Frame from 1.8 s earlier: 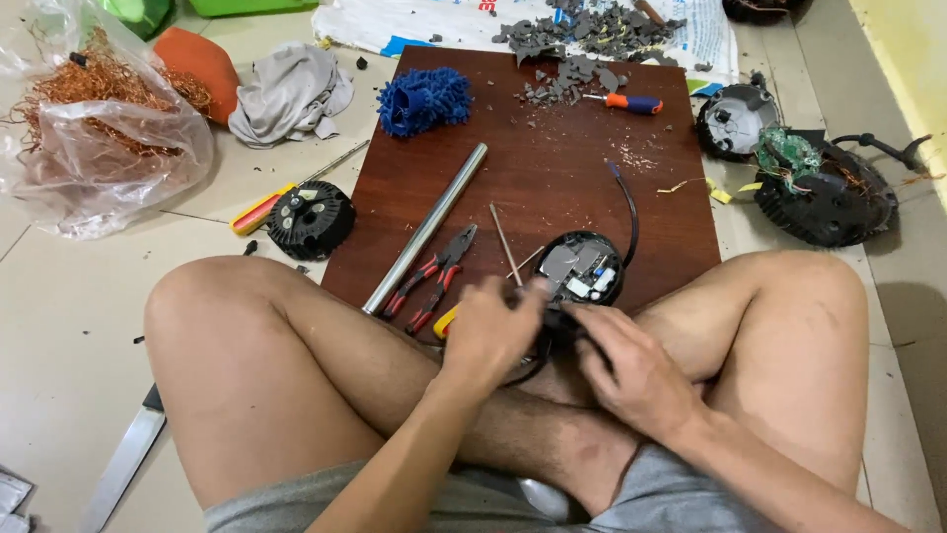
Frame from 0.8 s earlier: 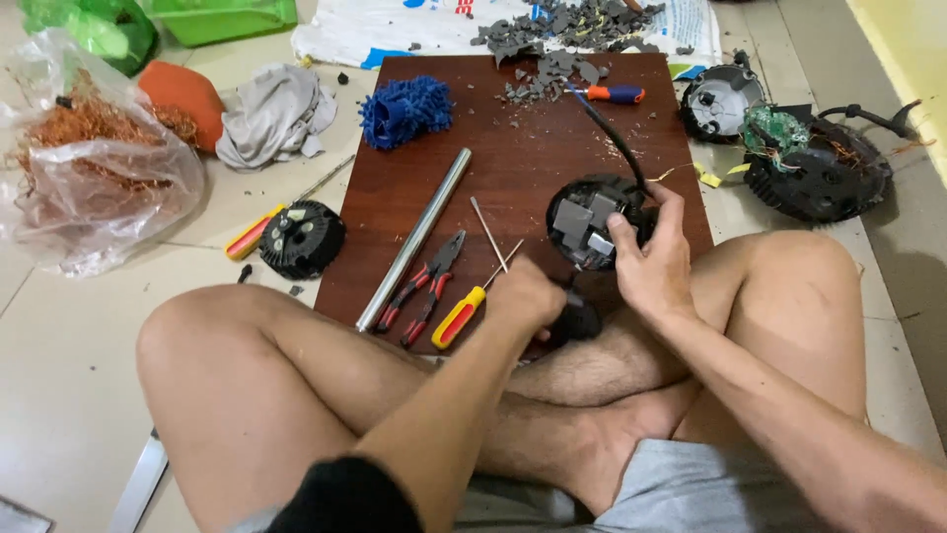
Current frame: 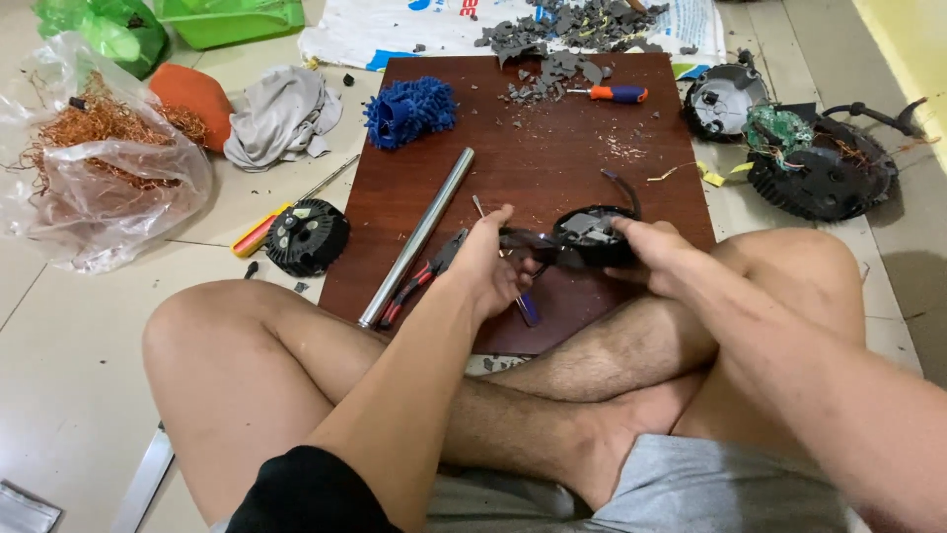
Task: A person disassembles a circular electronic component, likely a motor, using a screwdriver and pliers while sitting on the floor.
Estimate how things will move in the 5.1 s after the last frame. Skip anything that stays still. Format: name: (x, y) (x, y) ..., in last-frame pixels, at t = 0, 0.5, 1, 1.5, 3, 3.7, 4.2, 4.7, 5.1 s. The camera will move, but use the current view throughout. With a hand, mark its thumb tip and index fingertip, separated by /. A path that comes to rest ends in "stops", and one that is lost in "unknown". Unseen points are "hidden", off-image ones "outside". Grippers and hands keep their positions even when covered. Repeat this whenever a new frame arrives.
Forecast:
round black housing with electronics and cables: (595, 237) (594, 231) (587, 234) (588, 241) (654, 220) stops
black round cover plate with white label: (527, 246) (559, 239) (512, 268) (470, 278) (525, 305) (527, 303) (531, 298) (531, 296) (520, 297)
left hand: (509, 207)/(517, 240) (611, 264)/(538, 202) (548, 257)/(508, 241) (456, 195)/(471, 242) (512, 272)/(513, 293) (510, 275)/(508, 293) (549, 293)/(521, 293) (543, 288)/(518, 288) (524, 287)/(509, 292)
right hand: (602, 214)/(627, 228) (586, 260)/(566, 242) (562, 256)/(574, 250) (572, 236)/(574, 229) (553, 301)/(553, 297) (592, 256)/(585, 253) (586, 242)/(583, 257) (548, 285)/(553, 268) (589, 272)/(566, 232)

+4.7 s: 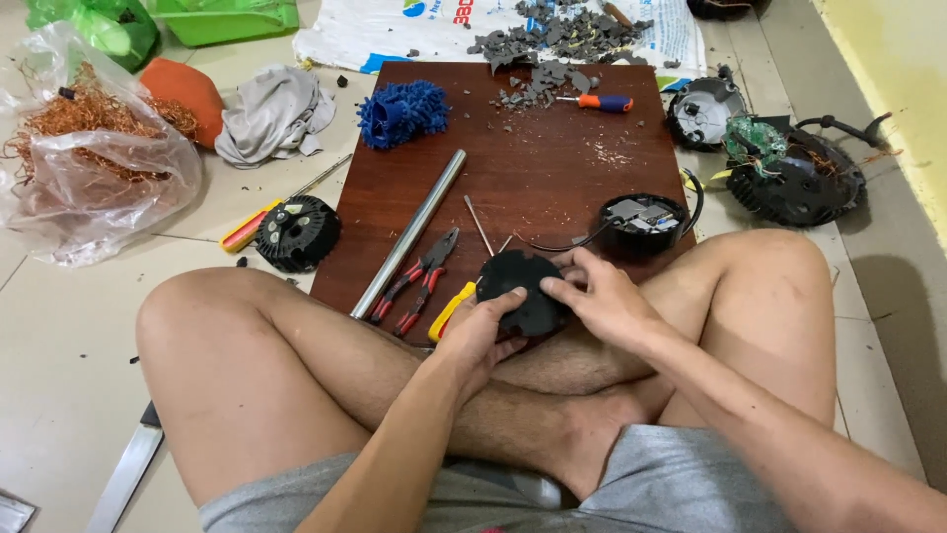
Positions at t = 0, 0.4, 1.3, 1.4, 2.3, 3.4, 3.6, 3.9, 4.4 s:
left hand: (534, 282)/(510, 284) (516, 281)/(500, 289) (515, 275)/(502, 290) (515, 278)/(502, 291) (487, 267)/(500, 288) (513, 285)/(514, 289) (511, 285)/(513, 291) (513, 289)/(515, 297) (506, 291)/(511, 300)
right hand: (538, 281)/(543, 266) (577, 273)/(556, 233) (580, 255)/(587, 274) (595, 123)/(583, 138) (545, 263)/(538, 272) (551, 265)/(558, 249) (554, 267)/(558, 254) (555, 269)/(557, 259) (555, 270)/(543, 263)

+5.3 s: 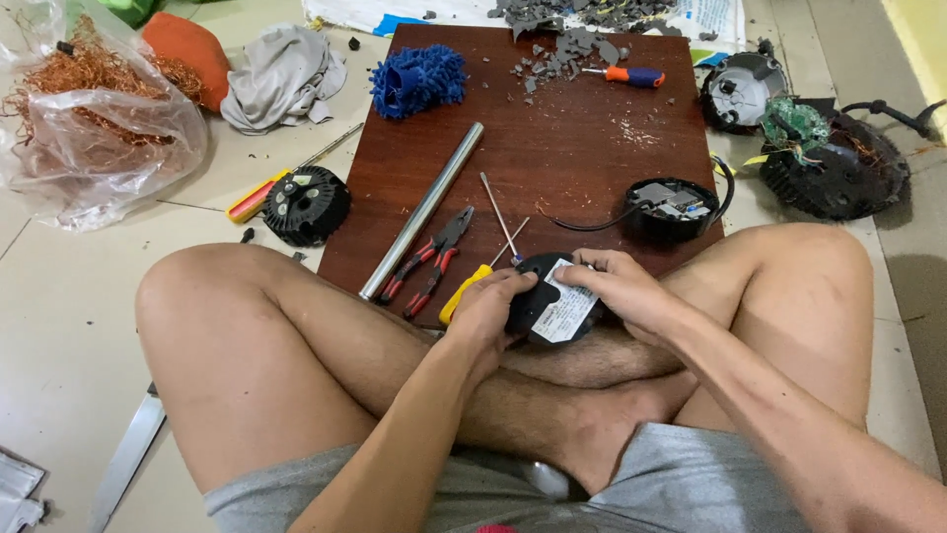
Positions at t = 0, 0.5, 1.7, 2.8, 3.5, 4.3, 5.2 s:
round black housing with electronics and cables: (670, 210) (670, 210) (670, 210) (631, 239) (610, 251) (608, 251) (596, 257)
black round cover plate with white label: (552, 299) (548, 286) (834, 118) (834, 154) stops
blue-handled screwdriver: (506, 234) (506, 234) (506, 234) (534, 273) (520, 305) (531, 294) (505, 303)
left hand: (540, 271)/(533, 269) (526, 266)/(519, 270) (516, 260)/(529, 267) (527, 290)/(525, 288) (524, 331)/(535, 317) (536, 328)/(549, 310) (504, 318)/(520, 306)
right hand: (553, 273)/(562, 282) (575, 242)/(571, 245) (877, 125)/(868, 135) (615, 235)/(628, 200) (594, 245)/(601, 212) (608, 232)/(604, 213) (587, 241)/(579, 220)

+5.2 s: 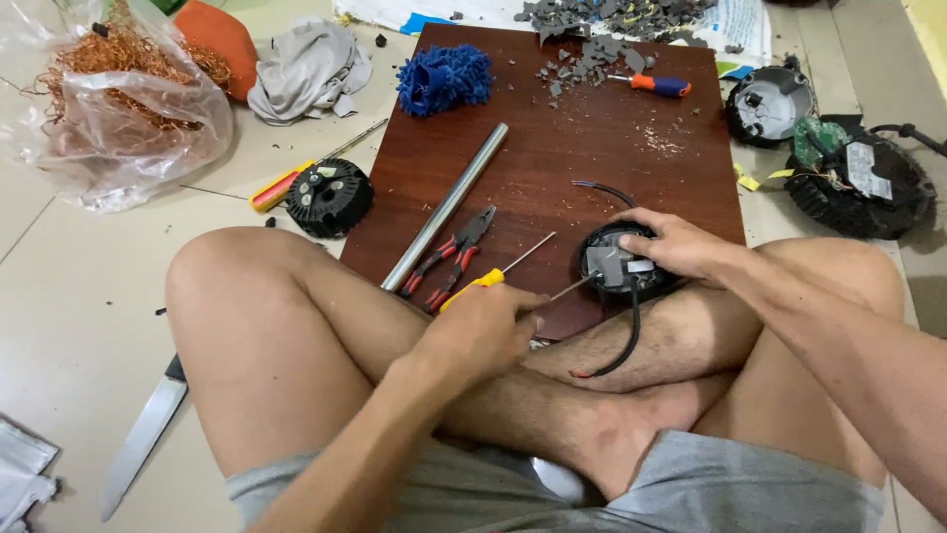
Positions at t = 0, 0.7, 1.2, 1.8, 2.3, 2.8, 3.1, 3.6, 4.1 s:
round black housing with electronics and cables: (624, 262) (621, 264) (614, 263) (624, 258) (624, 261) (628, 252) (635, 224) (616, 234) (601, 252)
blue-handled screwdriver: (550, 299) (549, 298) (546, 300) (551, 302) (552, 304) (561, 321) (545, 303) (548, 297) (577, 279)
small gray square pad: hidden hidden hidden (609, 260) (660, 235) (690, 216) stops
left hand: (534, 317)/(549, 306) (539, 319)/(545, 305) (537, 320)/(540, 308) (541, 318)/(546, 307) (545, 320)/(549, 307) (553, 341)/(559, 324) (542, 316)/(547, 296) (548, 318)/(550, 295) (569, 307)/(574, 290)
right hand: (615, 246)/(605, 224) (626, 217)/(627, 213) (604, 287)/(598, 264) (599, 268)/(598, 247) (646, 239)/(640, 225) (645, 237)/(660, 218) (642, 223)/(676, 234) (593, 251)/(644, 220) (601, 247)/(646, 227)

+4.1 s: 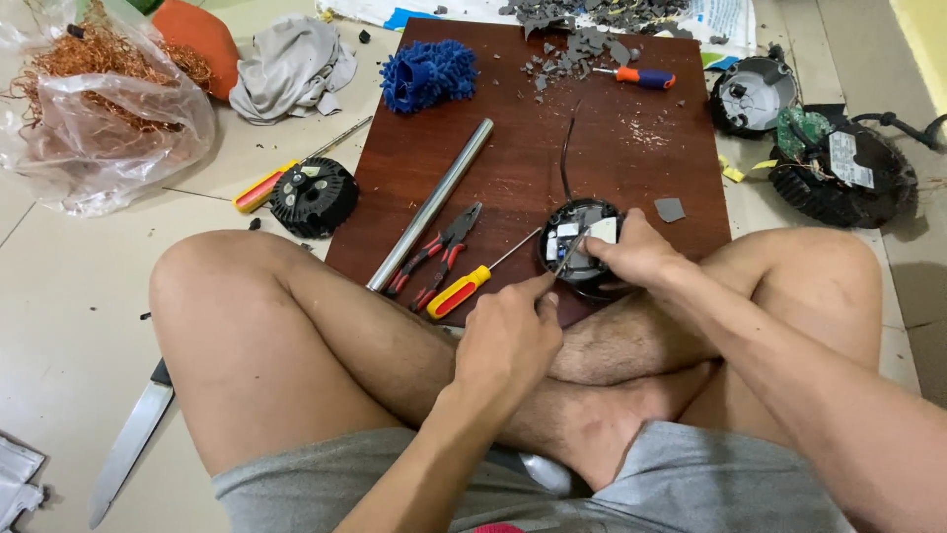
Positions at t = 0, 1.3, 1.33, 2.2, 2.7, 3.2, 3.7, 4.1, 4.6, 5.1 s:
round black housing with electronics and cables: (584, 246) (578, 249) (575, 249) (575, 251) (621, 210) (629, 207) (607, 233) (584, 244) (578, 246) (573, 244)
blue-handled screwdriver: (556, 274) (547, 260) (546, 260) (539, 276) (494, 240) (479, 244) stops
yellow and red screwdriver: (471, 283) (471, 283) (471, 283) (471, 283) (471, 283) (471, 283) (499, 253) (496, 282) (498, 283) (509, 311)
left hand: (548, 301)/(555, 284) (534, 280)/(551, 271) (534, 285)/(551, 277) (533, 296)/(538, 280) (488, 273)/(493, 257) (474, 271)/(453, 262) (491, 274)/(475, 270) (519, 290)/(519, 273) (512, 303)/(513, 272) (550, 271)/(543, 296)
right hand: (584, 240)/(629, 220) (566, 252)/(605, 223) (565, 252)/(602, 223) (564, 249)/(599, 235) (624, 207)/(657, 201) (634, 202)/(660, 193) (612, 223)/(622, 185) (572, 244)/(585, 202) (570, 250)/(580, 204) (574, 249)/(569, 203)

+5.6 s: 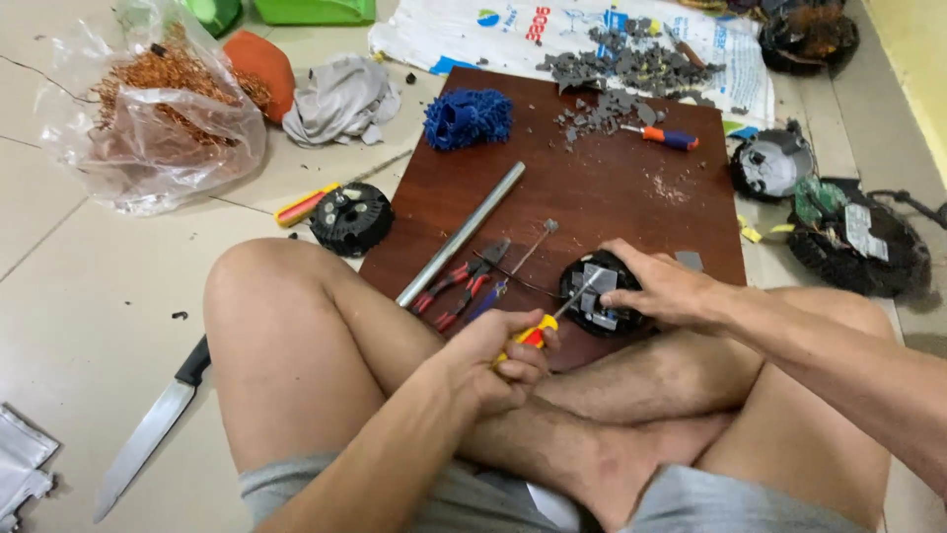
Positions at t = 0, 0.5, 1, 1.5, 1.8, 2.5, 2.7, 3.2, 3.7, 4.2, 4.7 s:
round black housing with electronics and cables: (601, 292) (593, 314) (610, 305) (611, 303) (612, 303) (620, 279) (617, 281) (614, 280) (615, 284) (658, 282) (663, 286)
yellow and red screwdriver: (539, 332) (559, 324) (543, 342) (578, 311) (553, 345) (468, 253) (486, 258) stops
yellow and red screwdriver: (314, 200) (314, 200) (314, 200) (314, 200) (314, 200) (314, 200) (342, 185) (335, 218) (345, 233) (533, 292) (575, 336)
black finned round motor part: (351, 219) (351, 219) (351, 219) (351, 219) (351, 219) (351, 219) (351, 219) (380, 224) (397, 232) (408, 227) (408, 227)
left hand: (545, 316)/(546, 331) (535, 357)/(522, 335) (560, 314)/(574, 343) (575, 327)/(567, 335) (568, 319)/(574, 335) (425, 192)/(420, 192) (328, 204)/(315, 198) (331, 232)/(322, 233) (347, 237)/(328, 243) (541, 312)/(524, 288) (574, 357)/(570, 325)
right hand: (601, 301)/(598, 253) (582, 322)/(593, 280) (602, 313)/(610, 265) (610, 314)/(612, 265) (606, 316)/(610, 267) (605, 277)/(639, 258) (606, 277)/(636, 256) (602, 278)/(630, 256) (607, 283)/(637, 259) (647, 286)/(662, 240) (652, 290)/(675, 252)

